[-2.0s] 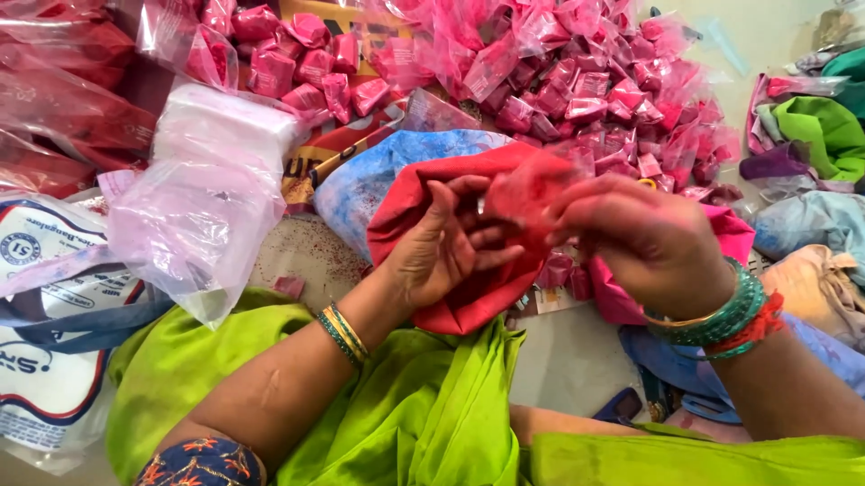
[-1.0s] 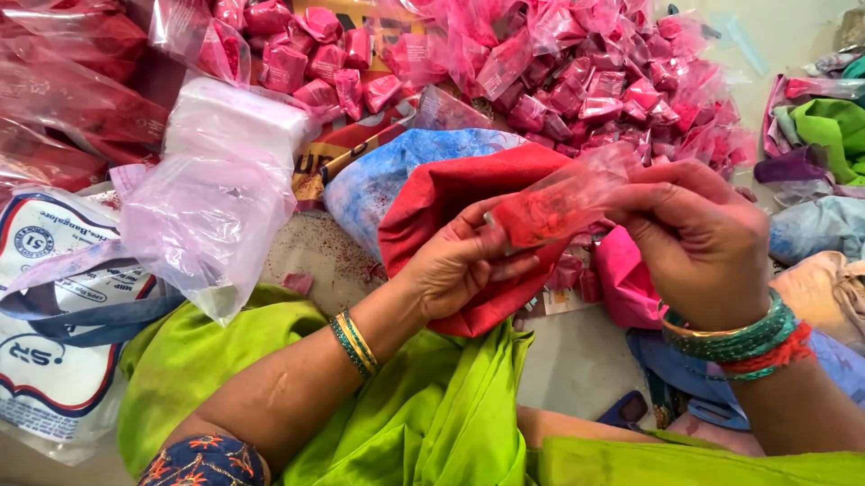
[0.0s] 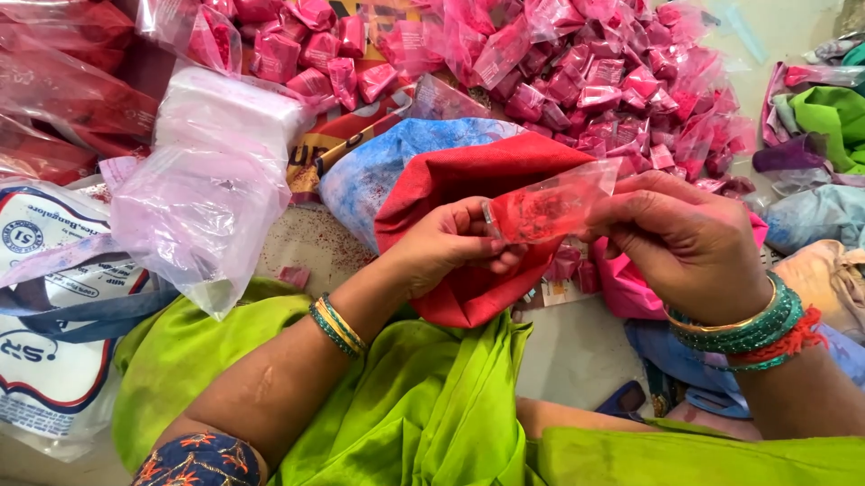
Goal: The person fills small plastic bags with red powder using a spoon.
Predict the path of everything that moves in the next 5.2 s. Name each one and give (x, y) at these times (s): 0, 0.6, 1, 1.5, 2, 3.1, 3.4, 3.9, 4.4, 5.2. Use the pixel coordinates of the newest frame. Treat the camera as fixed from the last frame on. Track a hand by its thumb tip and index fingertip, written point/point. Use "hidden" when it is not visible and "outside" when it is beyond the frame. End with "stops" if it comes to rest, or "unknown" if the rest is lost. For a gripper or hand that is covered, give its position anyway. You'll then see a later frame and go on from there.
small clear plastic bag: (551, 207) (552, 222) (530, 246) (524, 236) (525, 237) (419, 148) (421, 148) (435, 154) (474, 187) (450, 166)
metal spoon: hidden hidden hidden hidden hidden hidden hidden (504, 234) (655, 167) hidden
left hand: (496, 242)/(507, 222) (471, 231)/(507, 209) (505, 303)/(531, 234) (503, 308)/(539, 243) (516, 307)/(544, 239) (329, 129)/(447, 134) (366, 138)/(445, 132) (412, 190)/(452, 146) (457, 243)/(489, 177) (447, 223)/(481, 163)
right hand: (616, 229)/(598, 211) (625, 274)/(622, 263) (593, 300)/(592, 278) (596, 253)/(583, 233) (571, 272)/(559, 262) (467, 293)/(458, 282) (471, 270)/(460, 253) (527, 228)/(529, 222) (712, 167)/(723, 167) (602, 221)/(604, 210)

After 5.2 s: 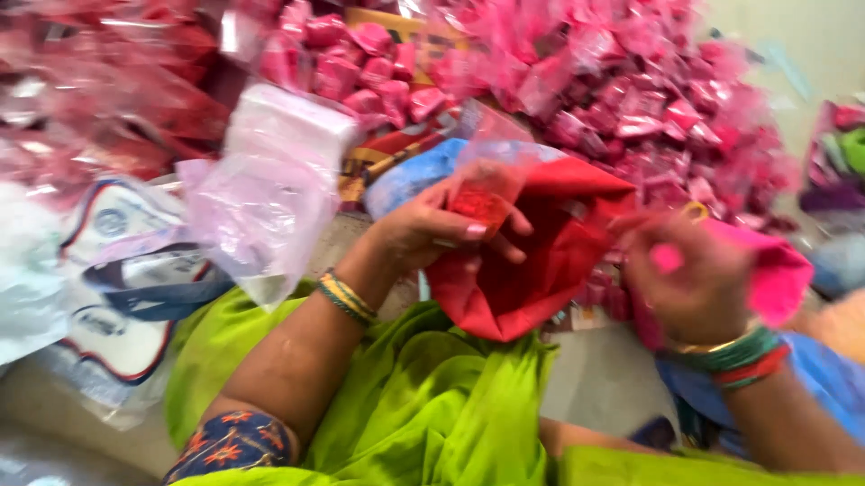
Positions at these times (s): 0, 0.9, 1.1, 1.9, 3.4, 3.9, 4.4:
left hand: (480, 235)/(516, 182) (434, 158)/(448, 146) outside (207, 189)/(199, 185) (245, 196)/(231, 189) (251, 231)/(236, 226) (538, 247)/(531, 248)
right hand: (634, 243)/(636, 233) (542, 289)/(551, 219) (554, 282)/(547, 245) (544, 298)/(531, 265) (583, 326)/(571, 298) (577, 330)/(571, 306) (590, 285)/(594, 202)

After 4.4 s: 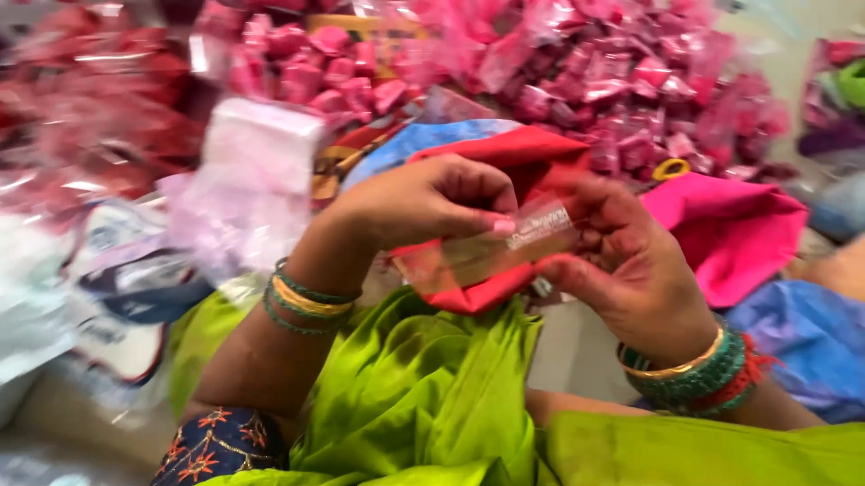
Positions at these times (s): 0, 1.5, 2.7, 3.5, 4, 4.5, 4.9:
small clear plastic bag: (489, 250) (498, 259) (511, 198) (416, 145) stops
left hand: (506, 233)/(503, 234) (507, 233)/(494, 228) (499, 202)/(479, 120) (373, 91)/(415, 92) (369, 95)/(413, 98) (367, 97)/(406, 98) (373, 97)/(403, 92)
right hand: (554, 267)/(557, 183) (524, 256)/(503, 213) (500, 299)/(489, 242) (527, 246)/(515, 230) (476, 271)/(468, 260) (510, 230)/(512, 215) (505, 247)/(511, 243)

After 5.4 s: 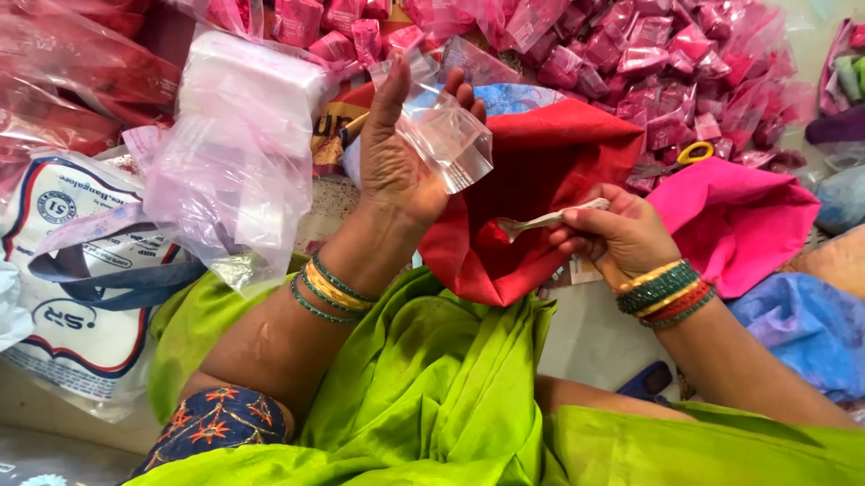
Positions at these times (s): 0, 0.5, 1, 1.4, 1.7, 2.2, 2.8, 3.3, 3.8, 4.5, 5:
small clear plastic bag: (438, 128) (450, 139) (452, 145) (451, 140) (452, 137) (454, 139) (462, 150) stops
metal spoon: (543, 220) (591, 170) (519, 179) (528, 200) (532, 210) (537, 222) (591, 186) (500, 187) (516, 207) (530, 224) (582, 200)
left hand: (392, 67)/(446, 75) (410, 90)/(423, 88) (392, 82)/(439, 85) (407, 88)/(422, 91) (405, 83)/(442, 87) (406, 80)/(443, 85) (417, 98)/(432, 99) (398, 93)/(453, 98) (397, 92)/(444, 96) (399, 92)/(433, 90) (392, 92)/(430, 93)
right hand: (575, 210)/(579, 208) (645, 165)/(662, 158) (561, 229)/(572, 228) (534, 200)/(539, 187) (506, 232)/(506, 216) (559, 210)/(563, 209) (654, 176)/(656, 181) (541, 239)/(539, 234) (530, 209)/(531, 196) (551, 213)/(552, 211) (638, 189)/(642, 193)

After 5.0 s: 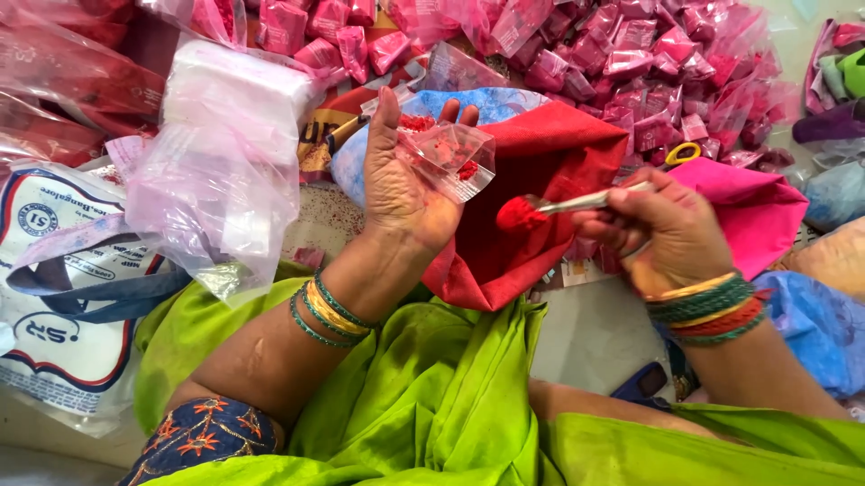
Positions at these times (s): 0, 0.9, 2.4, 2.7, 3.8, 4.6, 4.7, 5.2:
metal spoon: (570, 204) (591, 174) (546, 216) (579, 184) hidden (518, 231) (528, 226) (586, 157)
left hand: (376, 98)/(416, 98) (355, 101)/(424, 97) (358, 97)/(425, 95) (356, 99)/(423, 98) (360, 99)/(426, 96) (359, 96)/(414, 95) (359, 95)/(429, 95) (364, 100)/(421, 101)
right hand: (625, 193)/(629, 197) (639, 192)/(656, 197) (590, 204)/(594, 203) (641, 172)/(639, 179) (517, 223)/(513, 207) (546, 214)/(547, 214) (564, 211)/(566, 212) (647, 151)/(662, 141)

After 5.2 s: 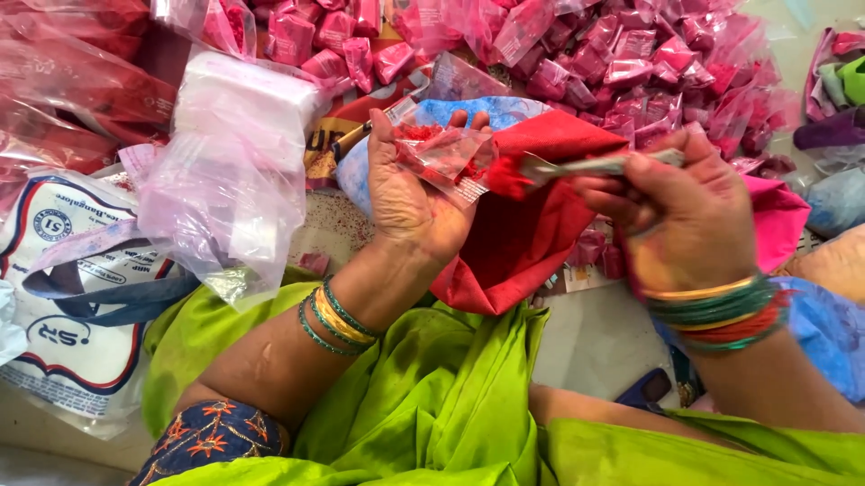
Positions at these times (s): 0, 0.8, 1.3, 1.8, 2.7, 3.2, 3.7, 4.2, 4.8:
small clear plastic bag: (443, 155) (443, 156) (442, 149) (449, 153) (446, 152) (446, 150) (437, 146) (521, 211) (580, 177)
metal spoon: (584, 167) hidden hidden (592, 208) (582, 209) (527, 159) hidden hidden hidden
left hand: (367, 114)/(423, 114) (363, 114)/(431, 107) (363, 108)/(423, 104) (369, 111)/(431, 106) (366, 111)/(428, 106) (362, 115)/(434, 104) (359, 110)/(451, 115) (467, 153)/(542, 178) (512, 190)/(526, 183)
right hand: (644, 161)/(658, 152) (517, 220)/(520, 207) (519, 237)/(523, 235) (648, 196)/(647, 198) (631, 197)/(634, 204) (573, 165)/(577, 158) (551, 251)/(545, 248) (571, 232)/(557, 205) (639, 210)/(638, 191)

